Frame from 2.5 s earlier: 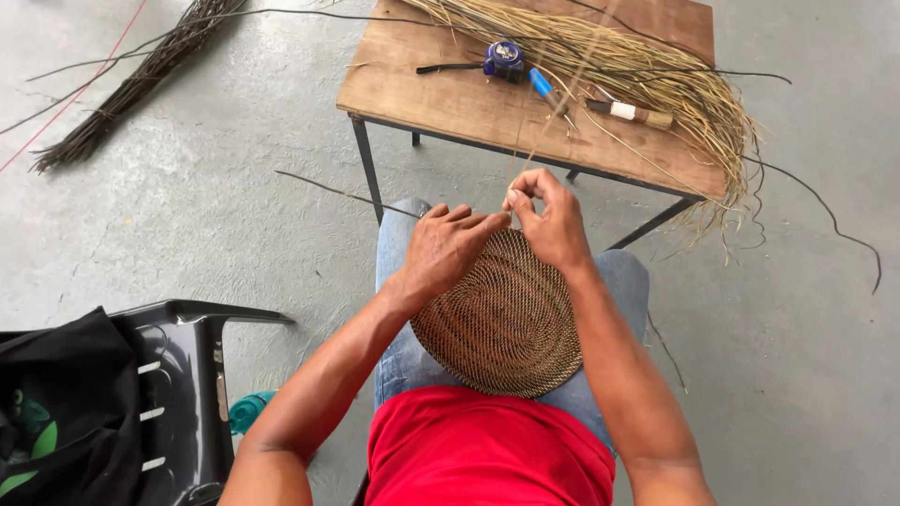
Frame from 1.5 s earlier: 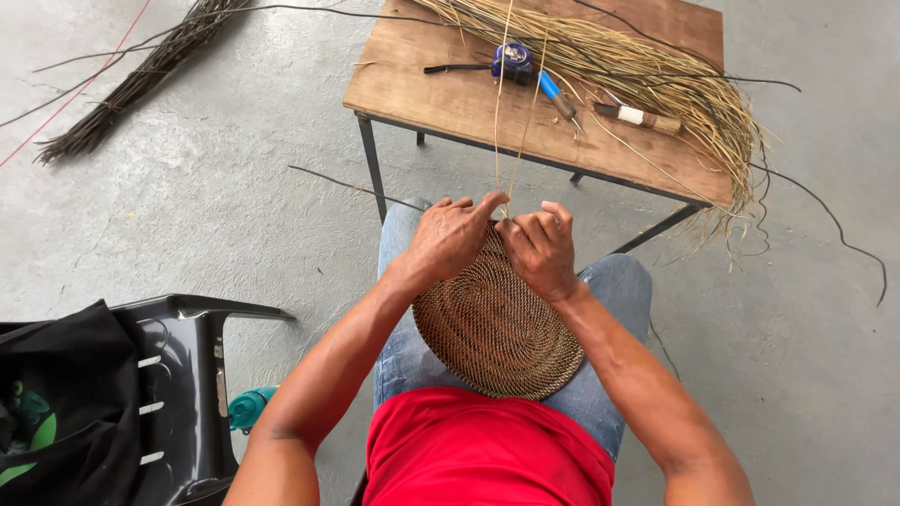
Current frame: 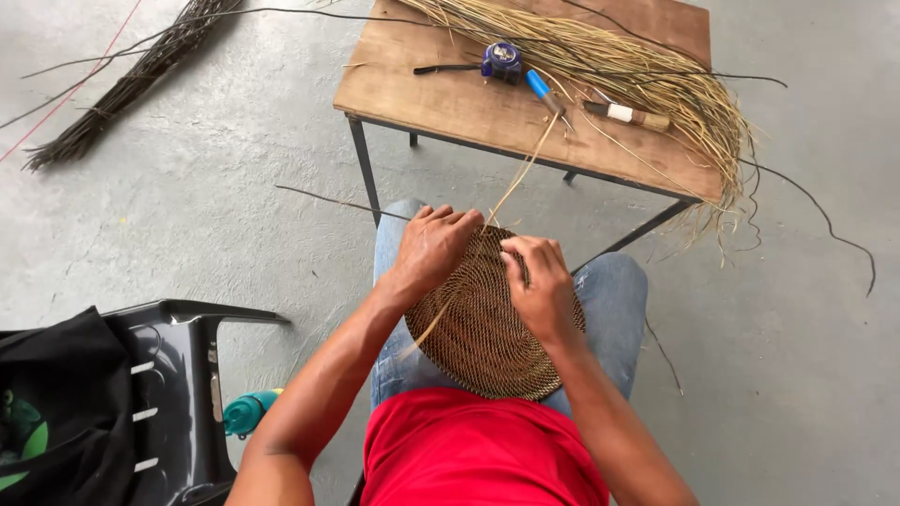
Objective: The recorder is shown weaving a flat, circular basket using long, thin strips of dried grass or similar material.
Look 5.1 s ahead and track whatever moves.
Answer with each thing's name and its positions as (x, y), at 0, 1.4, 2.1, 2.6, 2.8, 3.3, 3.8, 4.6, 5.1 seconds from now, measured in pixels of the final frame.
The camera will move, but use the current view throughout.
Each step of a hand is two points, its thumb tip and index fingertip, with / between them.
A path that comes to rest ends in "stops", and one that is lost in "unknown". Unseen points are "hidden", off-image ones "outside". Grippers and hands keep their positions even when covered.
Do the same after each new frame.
thin pale weaving strip: (503, 200) (455, 292) (478, 177) (511, 218) (671, 243) (566, 220) (544, 283) (557, 273) (522, 259)
left hand: (470, 232)/(475, 221) (467, 232)/(487, 215) (462, 230)/(483, 214) (462, 229)/(482, 215) (462, 231)/(483, 216) (464, 235)/(489, 215) (467, 229)/(485, 177) (468, 239)/(472, 222) (460, 235)/(464, 222)
right hand: (503, 250)/(507, 238) (432, 325)/(430, 324) (451, 294)/(449, 272) (569, 201)/(573, 202) (876, 230)/(831, 236) (521, 212)/(519, 204) (493, 207)/(496, 207) (489, 216)/(486, 220) (471, 260)/(468, 246)

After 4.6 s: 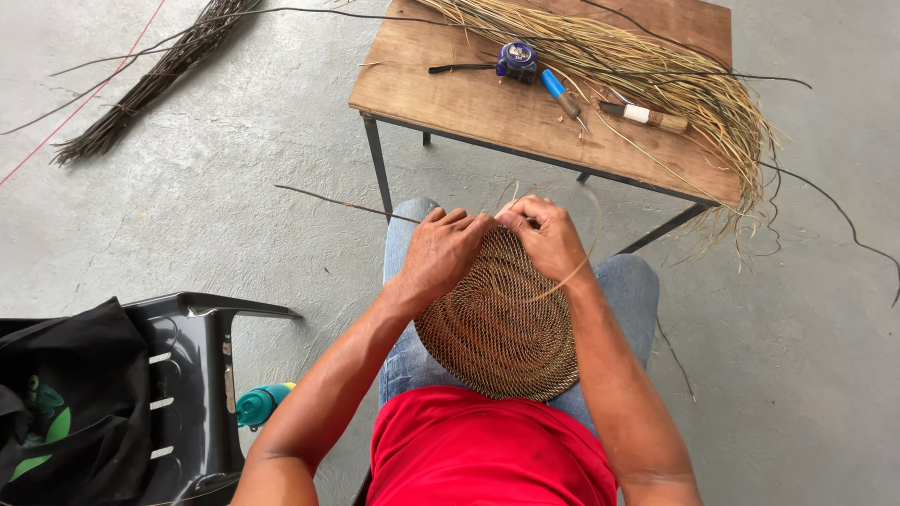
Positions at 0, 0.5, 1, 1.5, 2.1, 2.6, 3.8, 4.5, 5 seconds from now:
thin pale weaving strip: (570, 275) (534, 261) (498, 219) (458, 299) (593, 306) (590, 462) (624, 459) (624, 469) (573, 471)
left hand: (480, 240)/(485, 223) (472, 237)/(477, 223) (470, 240)/(469, 229) (469, 234)/(463, 229) (470, 237)/(490, 215) (494, 233)/(492, 216) (471, 209)/(474, 194) (509, 214)/(497, 205) (519, 204)/(524, 194)
right hand: (501, 218)/(499, 222) (484, 262)/(480, 247) (462, 303)/(458, 280) (437, 386)/(423, 385) (517, 253)/(527, 230) (534, 235)/(545, 227) (528, 227)/(535, 221) (545, 231)/(553, 225) (541, 233)/(537, 221)

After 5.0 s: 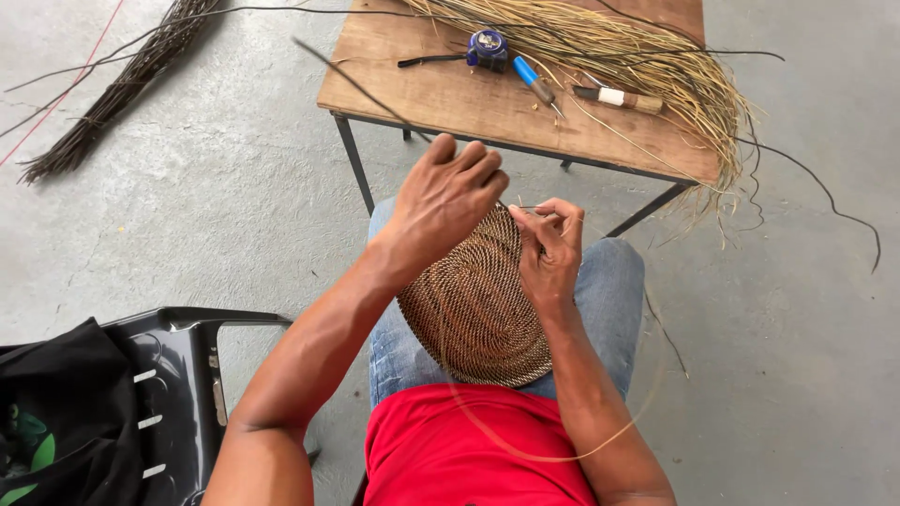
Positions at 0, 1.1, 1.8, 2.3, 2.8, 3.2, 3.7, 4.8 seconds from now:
thin pale weaving strip: (562, 458) (553, 282) (610, 148) (499, 128) (493, 118) (443, 305) (445, 210) (485, 194)
left hand: (489, 195)/(493, 183) (478, 213)/(481, 201) (476, 220)/(495, 202) (471, 212)/(492, 195) (462, 212)/(484, 192) (453, 211)/(477, 192) (462, 221)/(482, 194) (458, 215)/(467, 199)
right hand: (516, 222)/(511, 210) (482, 230)/(497, 214) (507, 192)/(515, 191) (483, 218)/(494, 203) (464, 235)/(468, 234) (394, 462)/(389, 461) (489, 181)/(491, 171) (499, 198)/(491, 180)

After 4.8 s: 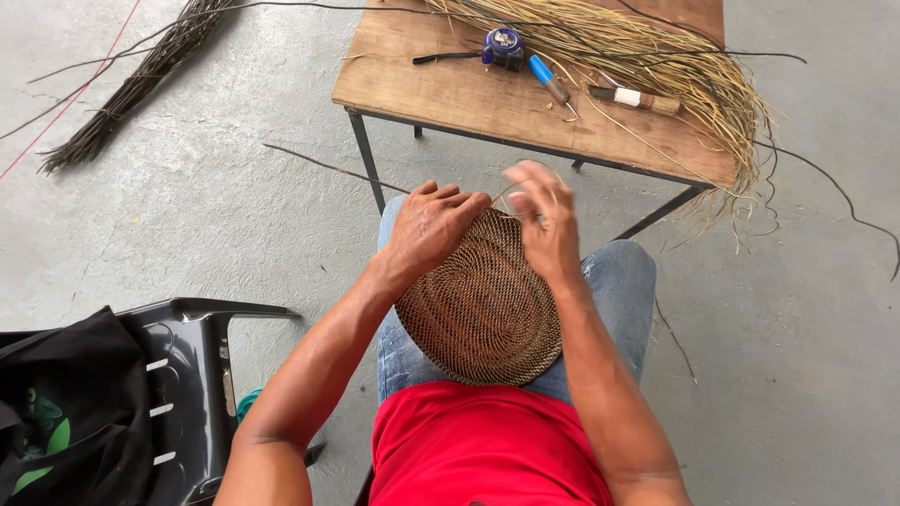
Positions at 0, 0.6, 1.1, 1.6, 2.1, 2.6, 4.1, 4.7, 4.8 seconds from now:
thin pale weaving strip: (501, 194) (478, 252) (483, 222) (598, 338) (488, 151) (525, 100) (475, 160) (517, 281) (514, 286)
left hand: (473, 214)/(483, 199) (465, 211)/(467, 204) (459, 213)/(458, 202) (456, 212)/(458, 201) (465, 215)/(458, 205) (461, 216)/(476, 200) (468, 230)/(493, 210) (464, 219)/(476, 194) (463, 219)/(473, 198)
right hand: (515, 198)/(508, 180) (429, 328)/(422, 336) (450, 277)/(438, 274) (475, 233)/(474, 211) (471, 234)/(473, 228) (493, 159)/(494, 161) (484, 173)/(486, 164) (487, 197)/(491, 192) (485, 198)/(489, 194)

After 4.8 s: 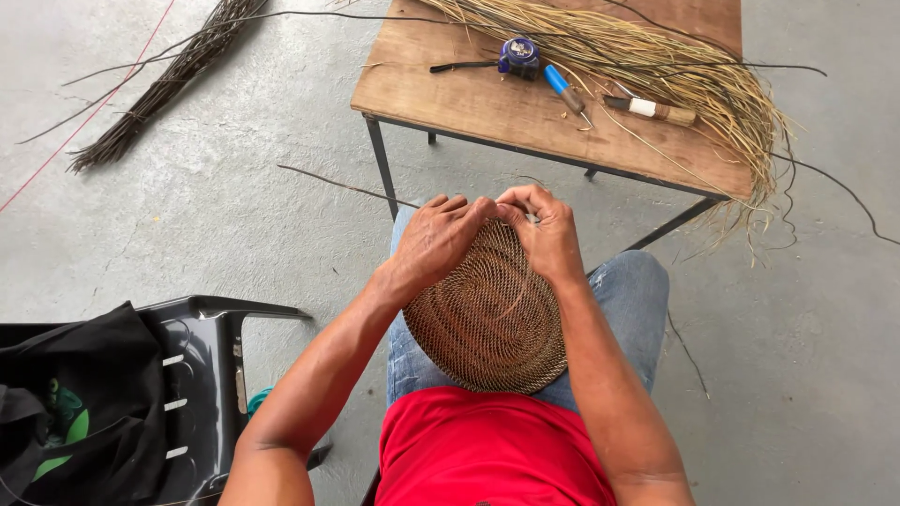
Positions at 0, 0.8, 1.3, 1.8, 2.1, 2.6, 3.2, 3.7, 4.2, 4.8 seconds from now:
flat woven basket: (487, 305) (486, 307) (488, 307) (490, 303) (490, 304) (490, 301) (497, 305) (501, 310) (504, 312) (499, 305)
thin pale weaving strip: (523, 292) (543, 199) (520, 164) (496, 184) (552, 298) (459, 282) (613, 409) (569, 429) (607, 430) (607, 393)
left hand: (474, 225)/(485, 205) (475, 229)/(476, 217) (474, 230)/(499, 209) (476, 225)/(491, 208) (474, 228)/(491, 209) (475, 222)/(487, 208) (485, 226)/(504, 195) (466, 223)/(453, 213) (479, 228)/(462, 220) (485, 218)/(488, 206)
right hand: (497, 205)/(501, 201) (498, 222)/(503, 216) (494, 207)/(500, 206) (472, 259)/(468, 256) (460, 276)/(457, 259) (410, 374)/(413, 362) (527, 235)/(533, 221) (516, 227)/(527, 226) (513, 229)/(536, 225) (518, 237)/(528, 218)

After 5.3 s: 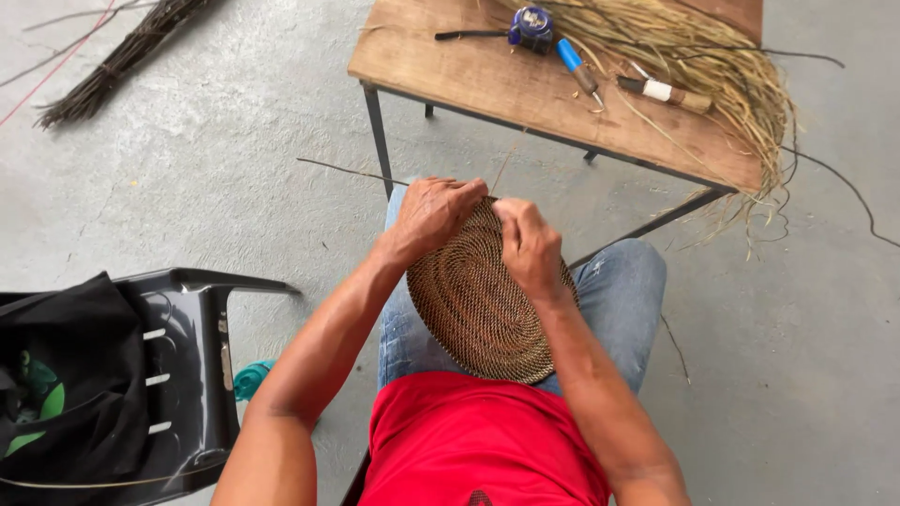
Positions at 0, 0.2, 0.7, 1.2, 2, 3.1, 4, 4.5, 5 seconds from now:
thin pale weaving strip: (502, 169) (569, 170) (462, 160) (443, 254) (475, 211) (493, 171) (478, 160) (469, 188) (445, 269)
left hand: (475, 200)/(473, 195) (472, 204)/(472, 198) (453, 209)/(475, 190) (452, 206)/(471, 188) (459, 206)/(471, 182) (462, 208)/(467, 199) (461, 213)/(475, 198) (451, 213)/(466, 197) (451, 211)/(465, 197)
right hand: (501, 214)/(499, 206) (503, 179)/(503, 178) (487, 201)/(492, 191) (411, 326)/(409, 321) (486, 174)/(486, 172) (480, 215)/(493, 193) (465, 226)/(466, 214) (455, 255)/(448, 245) (416, 368)/(407, 368)

